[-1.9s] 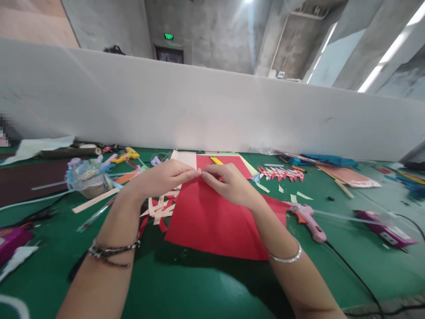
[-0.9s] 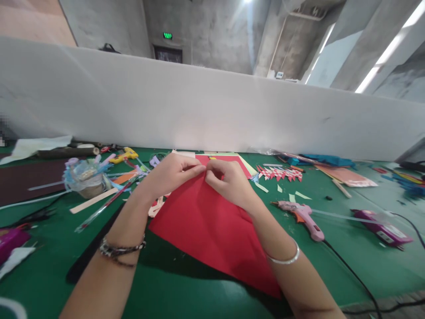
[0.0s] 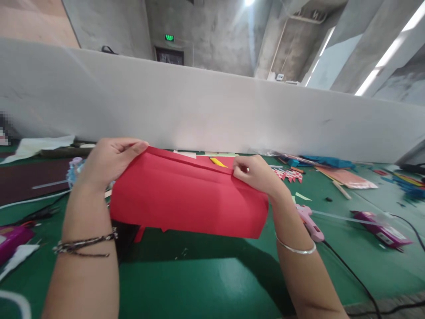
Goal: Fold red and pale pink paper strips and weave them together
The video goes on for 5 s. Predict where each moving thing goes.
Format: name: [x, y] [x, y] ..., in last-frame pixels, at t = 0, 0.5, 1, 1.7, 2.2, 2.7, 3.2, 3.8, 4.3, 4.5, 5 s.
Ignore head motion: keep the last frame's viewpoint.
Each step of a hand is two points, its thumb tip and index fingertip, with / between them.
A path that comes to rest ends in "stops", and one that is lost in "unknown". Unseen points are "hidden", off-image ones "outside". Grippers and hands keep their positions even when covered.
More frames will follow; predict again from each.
large red paper sheet: [191, 195] [203, 217] [195, 205] [232, 183] [240, 191] [244, 200] [191, 196] [194, 238] [192, 239] [192, 233] [192, 244]
left hand: [135, 147]/[137, 153] [185, 163]/[186, 161] [198, 170]/[198, 175] [154, 156]/[155, 160] [172, 156]/[166, 145] [191, 169]/[196, 167] [145, 142]/[148, 138] [177, 151]/[181, 141] [186, 151]/[192, 147] [179, 146]/[182, 150] [201, 161]/[193, 177]
right hand: [225, 170]/[227, 175] [210, 176]/[215, 182] [210, 168]/[215, 177] [252, 155]/[254, 165] [243, 154]/[244, 165] [267, 140]/[260, 154] [224, 176]/[220, 176] [186, 187]/[189, 179] [196, 176]/[200, 181] [199, 169]/[202, 179] [202, 164]/[213, 183]

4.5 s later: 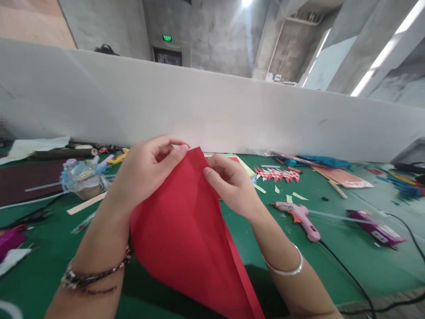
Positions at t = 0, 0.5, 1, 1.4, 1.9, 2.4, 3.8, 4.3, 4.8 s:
large red paper sheet: [186, 235] [185, 246] [194, 251] [197, 251] [196, 253] [197, 253] [206, 250] [202, 244] [197, 246]
left hand: [173, 147]/[177, 152] [195, 162]/[187, 179] [199, 160]/[196, 176] [196, 159]/[195, 173] [196, 159]/[192, 175] [197, 159]/[196, 172] [198, 164]/[203, 169] [193, 163]/[192, 168] [194, 170]/[191, 177]
right hand: [193, 170]/[197, 180] [195, 165]/[208, 184] [200, 158]/[205, 173] [199, 158]/[205, 173] [195, 164]/[202, 178] [199, 161]/[206, 177] [197, 166]/[202, 178] [195, 165]/[205, 177] [198, 172]/[210, 182]

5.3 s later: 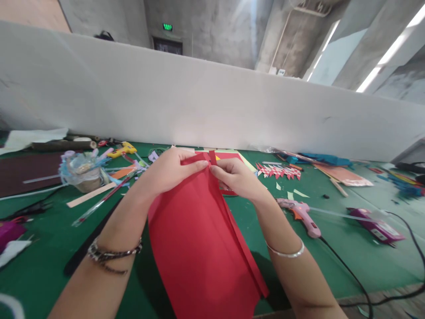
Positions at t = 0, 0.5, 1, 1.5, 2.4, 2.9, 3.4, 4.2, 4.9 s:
large red paper sheet: [201, 239] [199, 236] [199, 231] [199, 230] [192, 217] [191, 217] [183, 208] [179, 203] [174, 197]
narrow red paper strip: [232, 222] [229, 213] [227, 208] [228, 207] [219, 191] [222, 194] [216, 190] [218, 165] [219, 163]
left hand: [197, 162]/[196, 170] [191, 159]/[189, 168] [189, 156]/[183, 169] [185, 155]/[180, 166] [171, 145]/[163, 157] [168, 144]/[160, 157] [159, 140]/[153, 152] [142, 134]/[141, 143] [131, 131]/[132, 137]
right hand: [197, 168]/[210, 180] [196, 168]/[206, 180] [194, 167]/[204, 181] [197, 168]/[208, 182] [195, 166]/[205, 181] [193, 172]/[210, 182] [188, 174]/[203, 186] [192, 170]/[207, 184] [192, 169]/[209, 181]

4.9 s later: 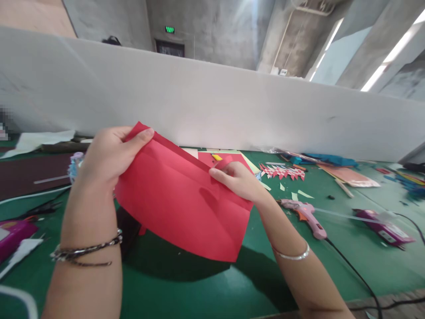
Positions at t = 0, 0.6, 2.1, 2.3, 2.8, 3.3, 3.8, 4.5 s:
large red paper sheet: [181, 197] [182, 194] [181, 186] [180, 185] [175, 180] [175, 180] [175, 177] [173, 175]
narrow red paper strip: [224, 164] [231, 180] [235, 155] [238, 170] [240, 155] [238, 160] [246, 154] [247, 173]
left hand: [140, 133]/[140, 139] [128, 131]/[128, 135] [117, 129]/[116, 131] [115, 128]/[112, 128] [110, 127]/[108, 127] [110, 126]/[112, 128] [105, 124]/[105, 125] [105, 124]/[105, 125]
right hand: [199, 170]/[214, 181] [208, 159]/[221, 174] [219, 154]/[229, 169] [216, 161]/[233, 173] [221, 158]/[234, 170] [214, 167]/[230, 177] [225, 157]/[237, 171] [225, 159]/[239, 170]

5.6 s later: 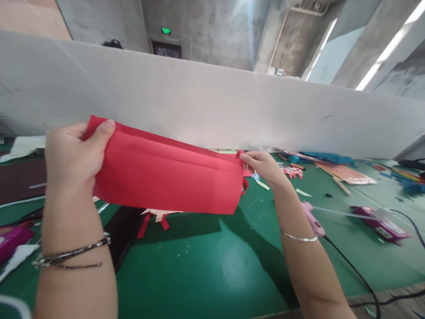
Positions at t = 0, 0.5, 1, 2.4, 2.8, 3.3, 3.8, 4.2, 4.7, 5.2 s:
large red paper sheet: [169, 173] [158, 142] hidden [193, 163] stops
narrow red paper strip: [244, 179] [248, 169] [244, 169] [215, 184] [204, 189] [226, 188] [229, 173] [226, 178] [222, 175] [213, 175]
left hand: [98, 127]/[100, 129] [67, 126]/[77, 133] unknown
right hand: [229, 157]/[232, 169] [241, 147]/[239, 159] [230, 153]/[232, 167] [210, 171]/[202, 168] [210, 167]/[211, 169] [214, 156]/[228, 172] [222, 169]/[224, 184] [233, 175]/[228, 187] [220, 169]/[219, 174] [212, 177]/[212, 178]

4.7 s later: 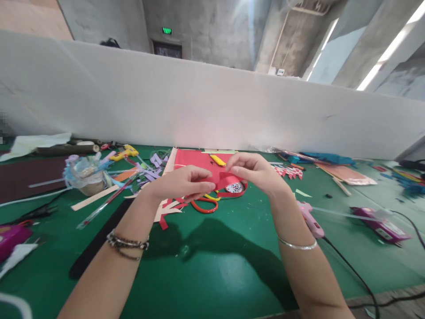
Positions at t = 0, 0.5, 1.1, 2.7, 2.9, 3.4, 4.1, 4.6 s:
narrow red paper strip: [220, 175] [212, 175] [208, 169] [209, 169] [209, 171] [210, 175] [208, 168] [210, 169]
left hand: [203, 187]/[187, 193] [190, 177]/[174, 183] [187, 171]/[185, 179] [191, 164]/[193, 153] [193, 168]/[196, 160] [195, 169]/[192, 175] [192, 165]/[188, 173] [191, 163]/[187, 172]
right hand: [218, 169]/[217, 174] [210, 177]/[210, 178] [212, 162]/[209, 163] [196, 174]/[200, 184] [198, 176]/[198, 188] [200, 180]/[196, 197] [201, 174]/[202, 184] [201, 176]/[201, 180]

